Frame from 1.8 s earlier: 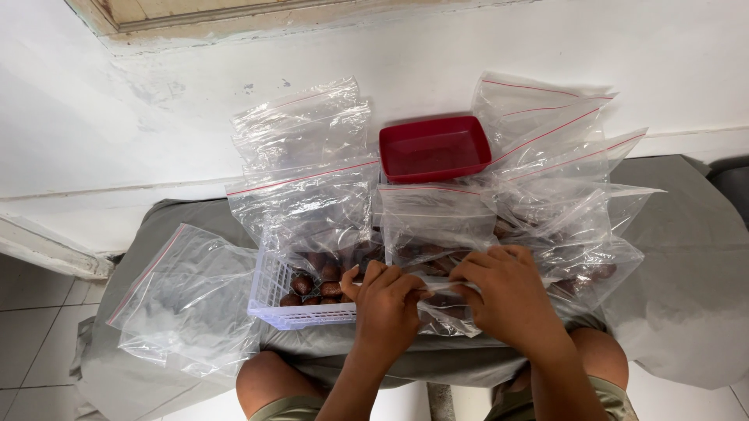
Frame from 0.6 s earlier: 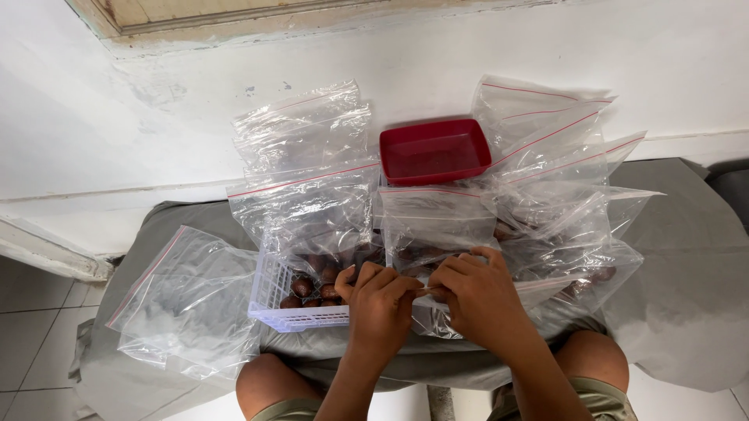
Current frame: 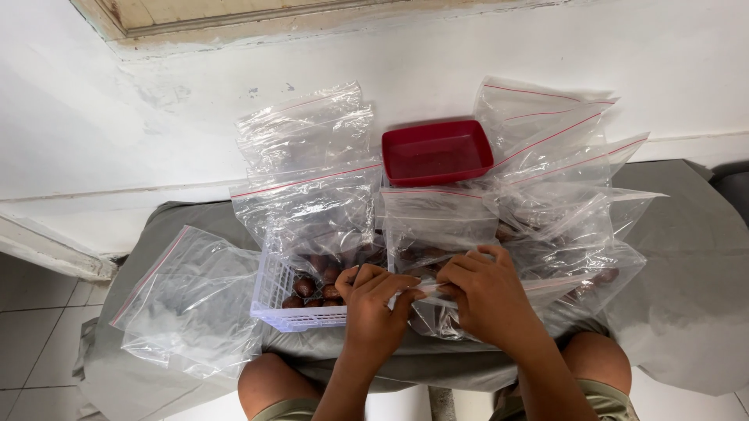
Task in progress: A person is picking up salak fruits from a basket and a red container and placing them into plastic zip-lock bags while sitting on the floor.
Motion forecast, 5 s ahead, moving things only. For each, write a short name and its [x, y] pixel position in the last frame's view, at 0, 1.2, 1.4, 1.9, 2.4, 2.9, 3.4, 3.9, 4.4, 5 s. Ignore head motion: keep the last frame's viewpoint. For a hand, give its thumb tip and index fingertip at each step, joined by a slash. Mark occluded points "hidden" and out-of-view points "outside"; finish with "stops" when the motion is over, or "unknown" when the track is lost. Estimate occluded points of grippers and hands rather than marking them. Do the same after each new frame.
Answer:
clear zip-lock bag filled with salak: [439, 309] [445, 304] [447, 302] [450, 293] [452, 291] [451, 292] [451, 290] [452, 277] [451, 270] [447, 246]
left hand: [417, 288]/[418, 291] [393, 276]/[390, 286] [392, 274]/[390, 283] [367, 264]/[360, 262] [358, 264]/[357, 264] [392, 297]/[358, 278] [455, 343]/[442, 290] [432, 314]/[435, 271] [447, 296]/[427, 259] [433, 251]/[418, 226]
right hand: [448, 284]/[443, 289] [456, 273]/[455, 272] [463, 272]/[465, 277] [527, 257]/[528, 263] [543, 255]/[545, 258] [493, 317]/[551, 300] [464, 307]/[493, 303] [455, 314]/[484, 282] [473, 290]/[486, 288] [461, 269]/[470, 237]

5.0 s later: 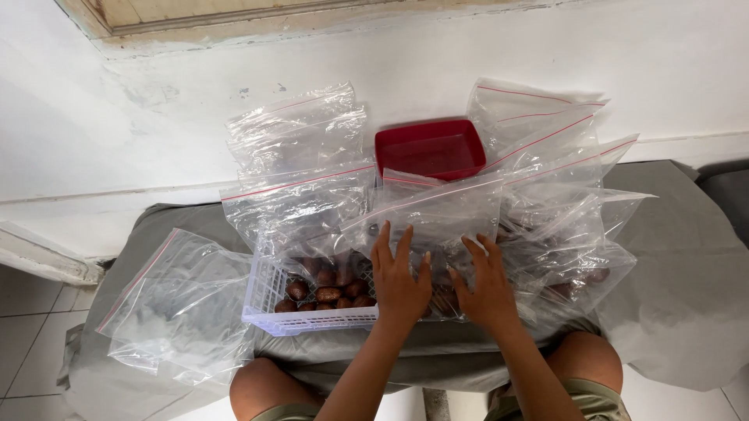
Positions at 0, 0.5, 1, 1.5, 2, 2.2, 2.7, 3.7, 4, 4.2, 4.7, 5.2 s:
clear zip-lock bag filled with salak: [440, 248] [444, 264] [437, 268] stops
brown salak fruit: hidden hidden hidden hidden hidden hidden hidden hidden [321, 298] [324, 297] [312, 273] [302, 267]
left hand: [426, 253]/[411, 229] [435, 249]/[413, 216] [407, 242]/[403, 234] [303, 269]/[303, 279] [317, 309]/[311, 310] [311, 308]/[306, 302] [314, 314]/[314, 302] [312, 316]/[313, 311] [306, 302]/[306, 309] [323, 288]/[318, 302] [313, 267]/[313, 273] [293, 259]/[303, 258]
right hand: [455, 271]/[463, 239] [437, 222]/[440, 195] [436, 237]/[442, 217] [319, 274]/[318, 271] [355, 305]/[359, 298] [354, 305]/[354, 292] [336, 322]/[330, 285] [325, 309]/[329, 296] [328, 316]/[323, 292] [328, 315]/[323, 289] [308, 285]/[313, 265] [304, 283]/[309, 269]

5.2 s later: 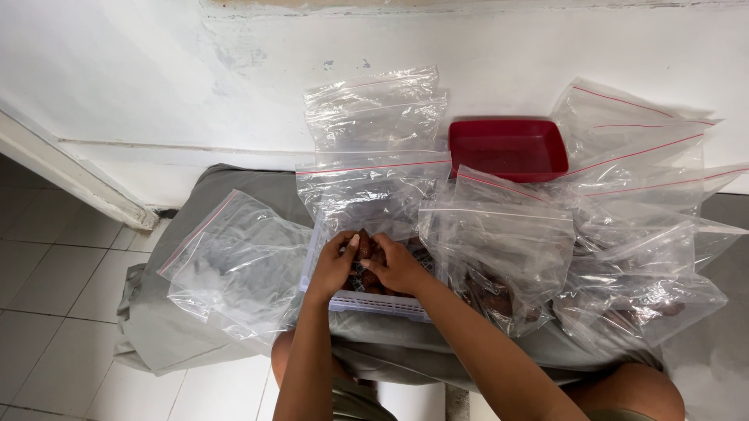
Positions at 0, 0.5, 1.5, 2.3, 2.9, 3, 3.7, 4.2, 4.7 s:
brown salak fruit: [365, 244] [362, 239] [368, 227] [491, 129] [468, 140] [467, 141] [473, 148] stops
left hand: [357, 235]/[363, 235] [363, 242]/[360, 237] [363, 234]/[361, 222] [471, 162]/[474, 149] [474, 172]/[469, 159] [475, 173]/[471, 158] [369, 206]/[377, 195] [373, 276]/[372, 286] [372, 278]/[370, 282]
right hand: [363, 260]/[367, 247] [363, 253]/[366, 239] [372, 239]/[375, 217] [488, 139]/[496, 124] [474, 142]/[478, 134] [473, 142]/[478, 134] [422, 154]/[413, 149] [375, 294]/[380, 287] [368, 300]/[376, 284]

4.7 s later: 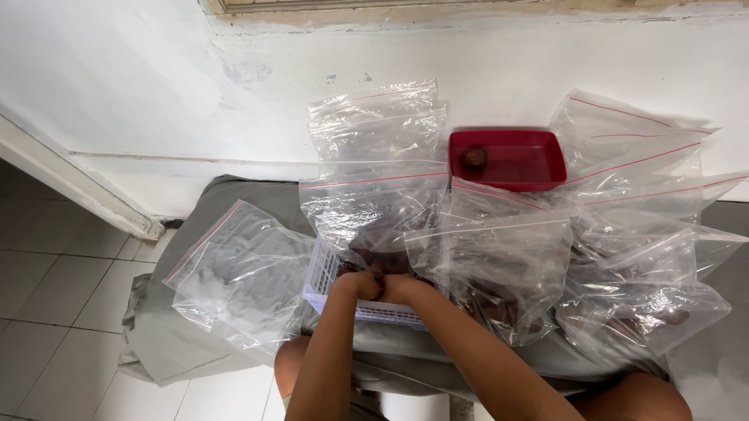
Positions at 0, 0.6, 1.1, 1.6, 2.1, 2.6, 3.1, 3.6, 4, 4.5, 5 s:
brown salak fruit: hidden hidden [378, 281] [374, 251] [375, 245] [374, 244] [372, 244] [373, 230] [478, 157] [479, 164] [476, 168]
left hand: [376, 285]/[375, 290] [354, 277]/[351, 282] [369, 291]/[370, 284] [379, 266]/[368, 241] [378, 265]/[372, 233] [375, 262]/[368, 236] [376, 264]/[367, 234] [380, 256]/[365, 220] [461, 193]/[459, 163] [471, 195]/[471, 176] [475, 195]/[472, 177]
right hand: [373, 308]/[380, 292] [377, 309]/[384, 286] [383, 298]/[376, 281] [386, 239]/[379, 241] [372, 248]/[373, 240] [373, 245]/[375, 235] [369, 246]/[368, 245] [369, 239]/[370, 228] [480, 165]/[494, 151] [483, 164]/[486, 156] [488, 165]/[486, 160]

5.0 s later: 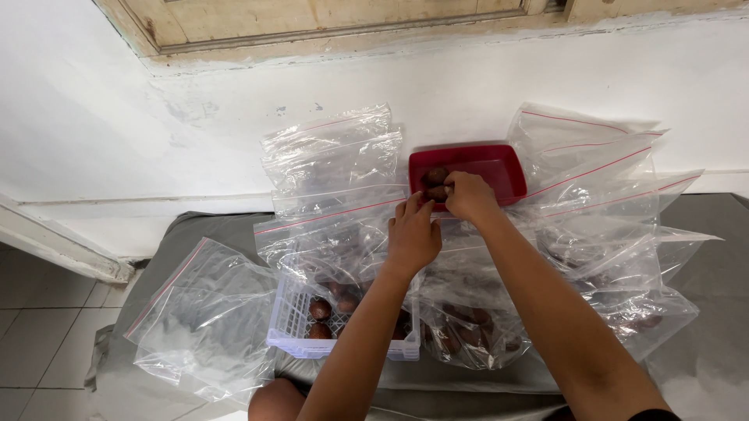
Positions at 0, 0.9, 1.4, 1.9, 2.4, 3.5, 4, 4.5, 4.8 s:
brown salak fruit: hidden hidden hidden hidden [357, 306] [339, 281] [340, 275] stops
left hand: [436, 223]/[432, 204] [354, 316]/[350, 320] [347, 337]/[348, 319] [351, 342]/[348, 325] [354, 325]/[359, 323] [333, 279]/[336, 281] stops
right hand: [448, 189]/[447, 182] [365, 318]/[369, 323] [369, 345]/[380, 334] [365, 343]/[380, 335] [360, 292]/[367, 314] [338, 293]/[339, 267] [342, 285]/[346, 261] stops

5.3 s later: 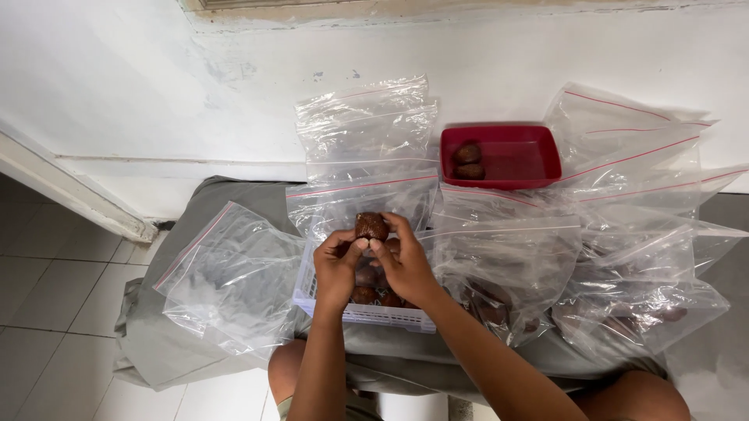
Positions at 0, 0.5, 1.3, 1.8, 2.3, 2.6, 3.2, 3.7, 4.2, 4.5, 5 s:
brown salak fruit: [371, 227] [492, 143] [492, 157] stops
brown salak fruit: hidden hidden hidden hidden hidden hidden hidden hidden hidden [379, 290] [363, 265]
left hand: [366, 236]/[364, 235] [474, 155]/[467, 149] [483, 176]/[477, 169] [426, 205]/[437, 195] [373, 298]/[366, 296] [372, 304]/[358, 291] [367, 308]/[365, 298] [367, 305]/[370, 290] [372, 311]/[368, 302] [378, 289]/[373, 294] [351, 242]/[364, 251]
right hand: [374, 240]/[379, 214] [495, 150]/[507, 131] [505, 153]/[507, 142] [441, 166]/[440, 159] [385, 296]/[400, 303] [403, 290]/[404, 297] [400, 298]/[407, 291] [401, 285]/[401, 281] [388, 313]/[397, 289] [382, 311]/[394, 294] [354, 279]/[364, 264]

